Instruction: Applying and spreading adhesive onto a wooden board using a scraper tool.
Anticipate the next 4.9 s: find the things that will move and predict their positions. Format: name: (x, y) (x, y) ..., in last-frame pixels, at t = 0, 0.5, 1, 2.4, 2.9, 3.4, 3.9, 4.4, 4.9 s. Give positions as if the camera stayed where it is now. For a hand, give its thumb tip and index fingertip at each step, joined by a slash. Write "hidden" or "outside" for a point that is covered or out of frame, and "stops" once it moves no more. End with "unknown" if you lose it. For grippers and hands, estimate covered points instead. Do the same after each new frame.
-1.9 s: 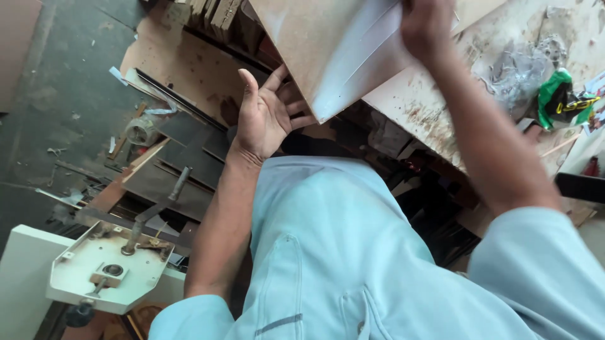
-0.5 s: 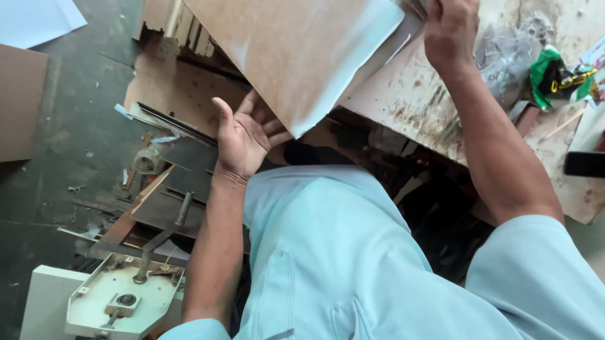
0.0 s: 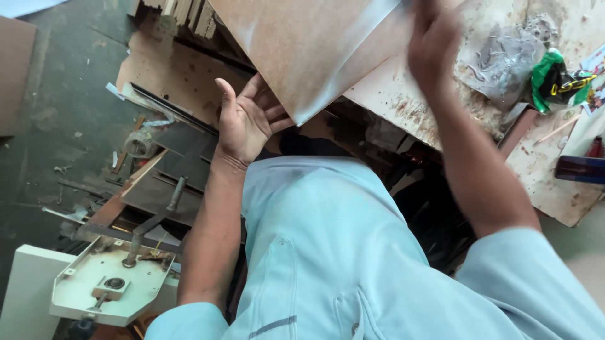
large brown wooden board: (312, 40) (332, 35) outside (303, 32) (307, 36) outside outside outside outside
small flat dark scraper: (408, 5) (322, 84) (278, 133) (308, 115) (351, 74) (328, 86) (351, 72) (409, 44) (417, 5)
left hand: (215, 80)/(271, 65) (224, 59)/(284, 55) (192, 75)/(262, 59) (214, 78)/(269, 62) (218, 80)/(272, 68) (190, 87)/(232, 70) (176, 70)/(207, 55) (6, 29)/(54, 9) (106, 66)/(91, 63)
right hand: (425, 11)/(414, 31) (334, 102)/(324, 85) (294, 142)/(281, 131) (324, 127)/(312, 117) (380, 82)/(357, 65) (312, 111)/(295, 87) (345, 82)/(343, 70) (407, 60)/(411, 39) (434, 22)/(429, 6)

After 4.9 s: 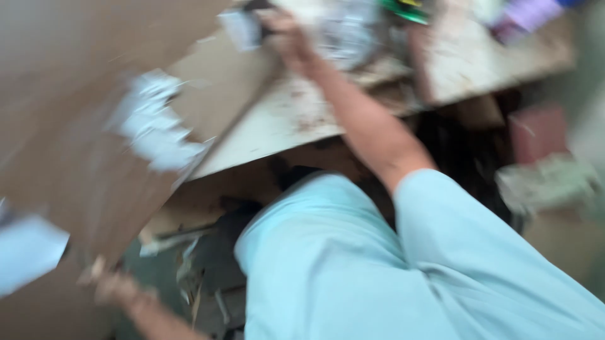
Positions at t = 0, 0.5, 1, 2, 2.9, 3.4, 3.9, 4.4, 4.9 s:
large brown wooden board: (99, 109) (127, 102) (131, 79) (56, 133) (72, 135) (89, 101) (77, 108) (82, 108) (82, 108)
small flat dark scraper: (246, 25) (276, 34) (260, 69) outside (154, 199) (163, 160) (127, 138) (119, 59) (100, 50)
left hand: (97, 260)/(96, 261) (82, 241)/(87, 232) (44, 240)/(57, 221) (68, 251)/(88, 218) (47, 259)/(71, 218) (63, 230)/(93, 186) (29, 244)/(53, 199) (100, 247)/(123, 208) (119, 243)/(144, 207)
right hand: (268, 23)/(257, 14) (283, 28)/(277, 23) (265, 61)/(265, 59) (81, 8)/(74, 4) (161, 174)/(138, 194) (170, 129)/(156, 135) (148, 127)/(131, 135) (146, 68)/(140, 69) (120, 46)/(89, 49)

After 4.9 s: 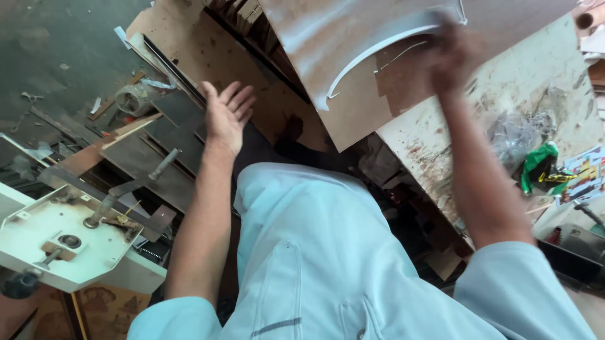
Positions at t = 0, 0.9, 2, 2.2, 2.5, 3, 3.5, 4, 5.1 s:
large brown wooden board: (402, 42) (379, 64) (403, 62) (402, 61) (403, 59) (380, 50) (374, 44) (402, 8) (402, 8)
small flat dark scraper: (440, 23) (444, 70) (476, 93) (482, 97) (404, 185) (469, 152) (488, 113) (327, 74) hidden
left hand: (201, 81)/(236, 78) (280, 77)/(319, 74) (362, 108)/(338, 69) (364, 106)/(339, 68) (362, 107)/(340, 70) (332, 109)/(328, 92) (320, 118)/(332, 117) (251, 106)/(259, 110) (138, 114)/(142, 112)
right hand: (448, 41)/(441, 14) (437, 87)/(429, 74) unknown

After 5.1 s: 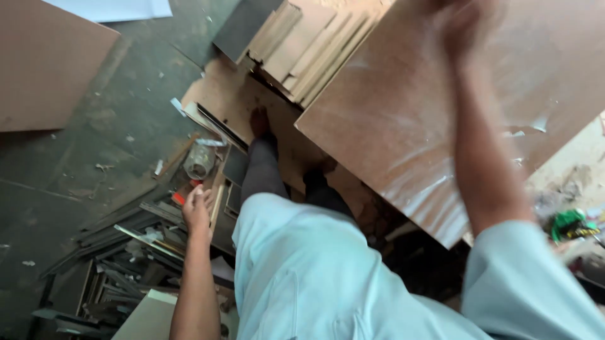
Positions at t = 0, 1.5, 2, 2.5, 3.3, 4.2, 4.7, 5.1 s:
small flat dark scraper: hidden (513, 102) (481, 67) (443, 26) (460, 21) (501, 9) (358, 118) (405, 57)
left hand: (200, 188)/(202, 183) (251, 140)/(256, 127) (232, 136)/(255, 126) (199, 138)/(237, 123) (195, 139)/(233, 124) (202, 148)/(241, 133) (201, 142)/(231, 132) (217, 211)/(214, 220)

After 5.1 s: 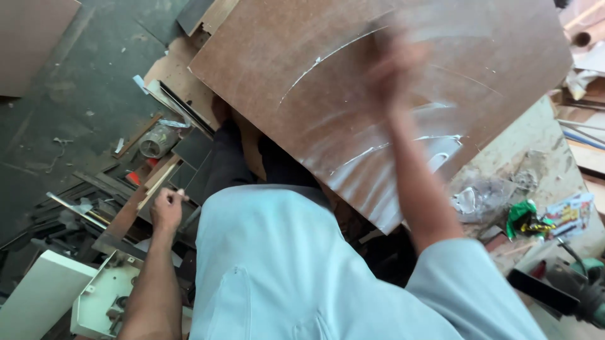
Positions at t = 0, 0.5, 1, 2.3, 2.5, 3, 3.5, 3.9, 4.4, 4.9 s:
small flat dark scraper: (383, 33) (480, 43) (306, 155) (399, 51) (317, 146) (414, 54) (499, 47) (328, 108) (457, 29) (443, 48)
left hand: (181, 187)/(178, 197) (196, 159)/(194, 173) (201, 170)/(199, 177) (190, 170)/(193, 185) (200, 172)/(202, 180) (206, 179)/(201, 186) (219, 182)/(213, 187) (201, 172)/(208, 176) (208, 126)/(240, 119) (179, 73)/(235, 76)
right hand: (384, 56)/(387, 49) (488, 46)/(493, 43) (316, 160)/(305, 142) (408, 70)/(413, 57) (342, 139)/(330, 125) (418, 91)/(420, 75) (495, 52)/(496, 43) (359, 114)/(355, 105) (457, 36)/(457, 34) (436, 64)/(435, 60)

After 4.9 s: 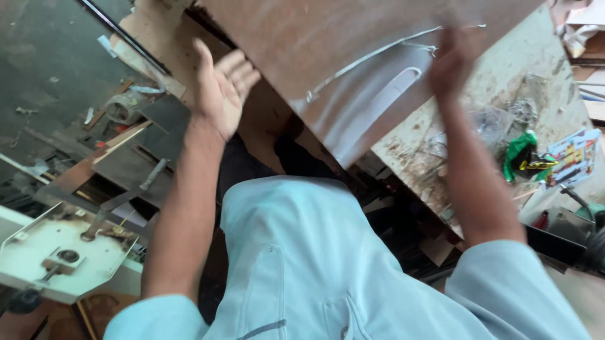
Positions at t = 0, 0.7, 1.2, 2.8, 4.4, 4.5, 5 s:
large brown wooden board: (364, 47) (364, 47) (364, 47) (345, 30) (357, 35) (351, 33) (377, 32)
small flat dark scraper: (446, 26) (457, 9) (374, 81) (414, 25) hidden (433, 44) (337, 149)
left hand: (194, 48)/(245, 56) (168, 69)/(209, 70) (181, 89)/(215, 91) (239, 62)/(281, 70) (258, 85)/(292, 92) (260, 93)/(291, 99) (268, 86)/(279, 77)
right hand: (440, 43)/(438, 39) (448, 20)/(452, 4) (371, 91)/(364, 76) (437, 29)/(434, 27) unknown

